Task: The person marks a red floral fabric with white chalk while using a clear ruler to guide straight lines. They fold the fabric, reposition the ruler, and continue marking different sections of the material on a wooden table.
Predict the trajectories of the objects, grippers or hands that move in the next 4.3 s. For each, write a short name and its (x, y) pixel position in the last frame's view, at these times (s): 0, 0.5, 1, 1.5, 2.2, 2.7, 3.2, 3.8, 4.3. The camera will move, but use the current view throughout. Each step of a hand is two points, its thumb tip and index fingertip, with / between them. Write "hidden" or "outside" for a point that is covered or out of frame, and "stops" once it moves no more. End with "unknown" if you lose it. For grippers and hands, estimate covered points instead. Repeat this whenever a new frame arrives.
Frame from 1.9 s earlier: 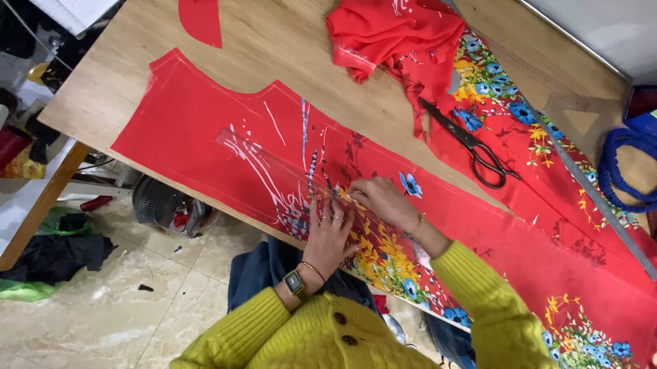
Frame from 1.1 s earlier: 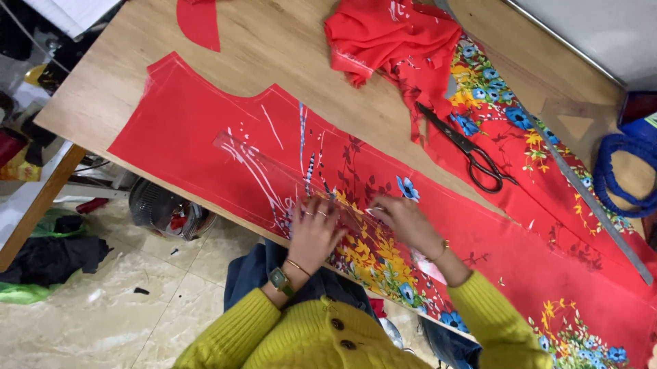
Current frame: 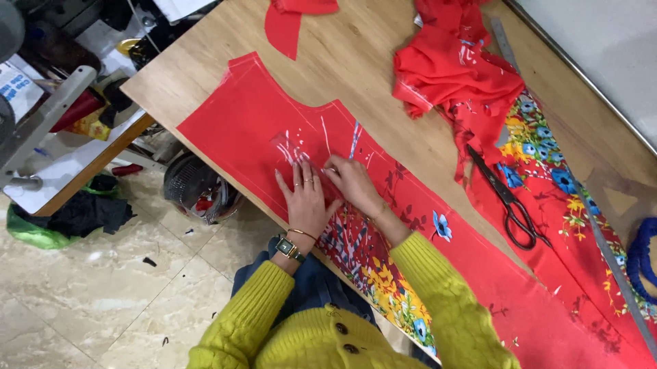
red floral fabric panel: (395, 244) (391, 240) (388, 242) (378, 252) (378, 254) (381, 253) (383, 252) (380, 252) (371, 250)
white tailor's chalk: (324, 170) (338, 140) (320, 145) (337, 170) (344, 230) (345, 230) (344, 230) (342, 230) (311, 149)
left hand: (341, 203)/(314, 170) (343, 207)/(315, 170) (346, 212)/(313, 170) (342, 211)/(317, 179) (332, 205)/(322, 176) (315, 198)/(316, 172) (339, 184)/(334, 172) (329, 189)/(307, 170) (337, 199)/(308, 169)
right hand: (324, 175)/(322, 173) (337, 140)/(339, 141) (327, 148)/(328, 148) (339, 168)/(342, 166) (344, 229)/(347, 224) (343, 231)/(343, 216) (340, 229)/(344, 218) (341, 230)/(344, 221) (311, 150)/(311, 147)

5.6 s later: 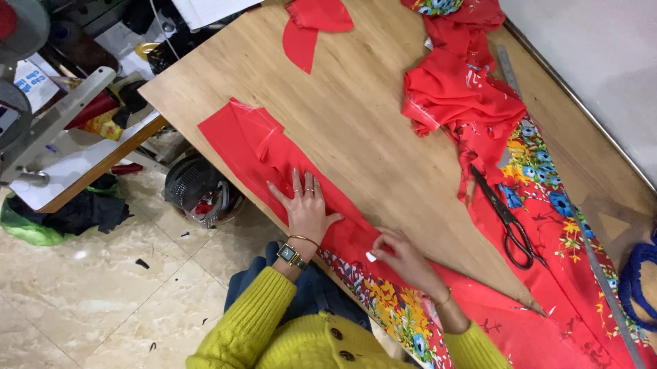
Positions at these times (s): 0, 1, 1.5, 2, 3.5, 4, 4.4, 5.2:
red floral fabric panel: (372, 264) (374, 263) (374, 265) (376, 269) (401, 272) stops
white tailor's chalk: (371, 256) (366, 280) (368, 264) (336, 185) (406, 305) (408, 309) hidden hidden
left hand: (342, 219)/(317, 180) (341, 220)/(346, 210) (355, 267)/(359, 231) (352, 279)/(361, 238) (367, 266)/(368, 263) (363, 255)/(369, 257) (395, 230)/(395, 229) (394, 254)/(399, 236)
right hand: (375, 256)/(375, 254) (361, 276)/(372, 278) (367, 264)/(371, 261) (338, 182)/(335, 181) (409, 303)/(410, 308) (409, 309)/(411, 310) (400, 306)/(404, 309) (390, 301)/(396, 302)

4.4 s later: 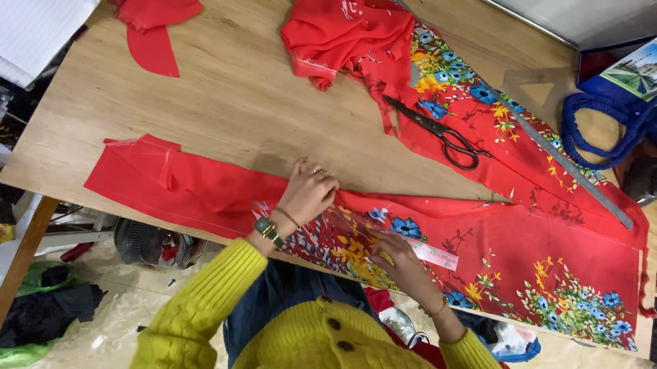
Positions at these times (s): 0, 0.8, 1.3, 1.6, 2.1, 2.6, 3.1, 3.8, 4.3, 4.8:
red floral fabric panel: (364, 228) (365, 227) (367, 235) (367, 242) (369, 243) (371, 243) (368, 242) (363, 235) (362, 228) (360, 226)
white tailor's chalk: hidden hidden hidden hidden (330, 201) (349, 219) (369, 237) (377, 248) (382, 249) (385, 219)
left hand: (336, 193)/(336, 191) (351, 213)/(349, 194) (342, 231)/(344, 224) (342, 252)/(345, 225) (349, 259)/(354, 231) (349, 248)/(357, 227) (314, 244)/(316, 230) (263, 194)/(262, 189) (275, 139)/(275, 130) (281, 145)/(282, 138)
right hand: (369, 260)/(374, 260) (358, 260)/(364, 258) (359, 262)/(365, 259) (362, 255)/(365, 251) (329, 198)/(327, 197) (401, 227)/(402, 230) (372, 236)/(371, 233) (382, 247)/(381, 248) (385, 248)/(386, 247) (390, 217)/(390, 218)

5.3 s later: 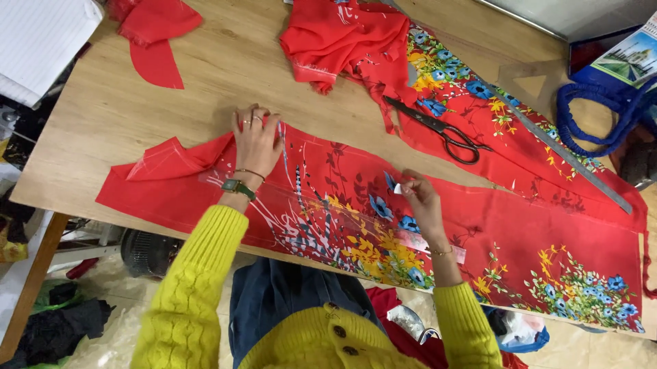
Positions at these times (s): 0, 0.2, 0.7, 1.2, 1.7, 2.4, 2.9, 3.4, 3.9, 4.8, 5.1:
clear plastic ruler: (333, 212) (333, 212) (333, 212) (333, 212) (333, 218) (333, 217) (295, 222) (227, 217) (217, 224) (212, 234) (212, 233)
white tailor's chalk: (398, 189) (394, 203) (377, 238) (380, 239) (381, 241) hidden hidden (247, 162) (250, 171) (250, 197) (254, 200)
left hand: (280, 139)/(278, 119) (284, 157)/(283, 136) (186, 168)/(171, 147) (240, 188)/(232, 171) (280, 203)/(270, 185) (284, 207)/(274, 186) (245, 241)/(235, 238) (211, 257)/(207, 263) (205, 271)/(203, 280) (203, 277)/(202, 285) (195, 261)/(175, 259)
right hand: (403, 188)/(403, 188) (395, 202)/(399, 200) (378, 236)/(382, 234) (379, 237)/(384, 236) (379, 236)/(386, 238) (384, 235)/(389, 236) (353, 203)/(358, 205) (247, 161)/(248, 154) (250, 170)/(252, 165) (251, 198)/(252, 191) (252, 201)/(247, 194)

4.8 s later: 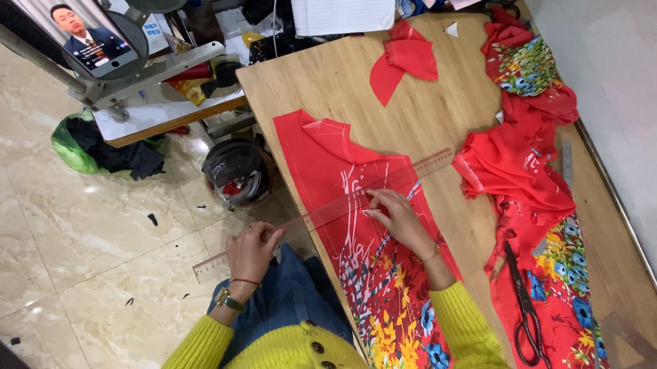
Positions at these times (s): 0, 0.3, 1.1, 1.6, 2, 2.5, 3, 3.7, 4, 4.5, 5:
white tailor's chalk: (366, 213) (365, 216) hidden hidden hidden (357, 192) (385, 218) (426, 254) (426, 265) (419, 273) (404, 267)
left hand: (282, 229)/(273, 232) (292, 214)/(283, 200) (377, 221)/(376, 221) (365, 216)/(366, 197) (361, 222)/(367, 203) (367, 232)/(371, 206) (370, 233)/(371, 206) (389, 282)/(390, 252) (396, 278)/(400, 251) (352, 145)/(349, 110) (290, 236)/(280, 222)
right hand: (367, 215)/(371, 211) (364, 217)/(364, 209) (373, 226)/(374, 221) (380, 230)/(377, 220) (389, 223)/(389, 217) (353, 190)/(352, 188) (402, 164)/(402, 162) (427, 255)/(428, 252) (428, 265)/(429, 264) (425, 277)/(424, 271) (408, 272)/(408, 269)

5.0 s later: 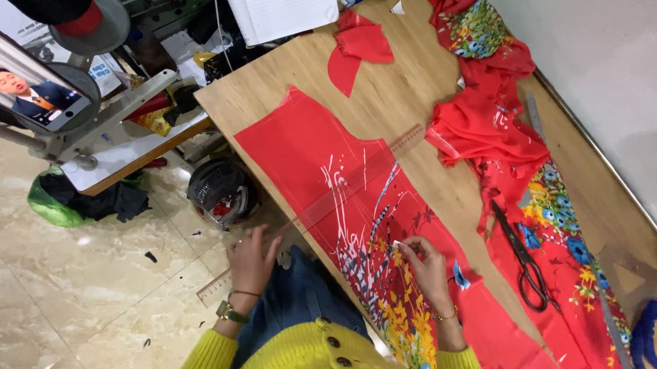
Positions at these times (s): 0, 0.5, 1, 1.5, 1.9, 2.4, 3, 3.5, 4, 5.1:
clear plastic ruler: (313, 213) (340, 255) (354, 263) stops
white tailor's chalk: (396, 244) (408, 243) (405, 227) (404, 226) (385, 243) (389, 247) hidden hidden hidden hidden
left hand: (281, 239)/(268, 228) (307, 278)/(302, 280) (320, 288)/(315, 290) (320, 288)/(315, 293) (321, 288)/(313, 290) (303, 145)/(292, 123) (391, 291)/(414, 287) (380, 230)/(375, 224) (380, 254)/(381, 238) (371, 249)/(379, 230)
right hand: (401, 248)/(401, 244) (415, 243)/(415, 245) (410, 226)/(411, 229) (408, 224)/(410, 227) (390, 246)/(390, 243) (389, 247)/(386, 237) (408, 256)/(408, 246) (422, 255)/(426, 256) (420, 243)/(423, 241) (407, 193)/(414, 193)

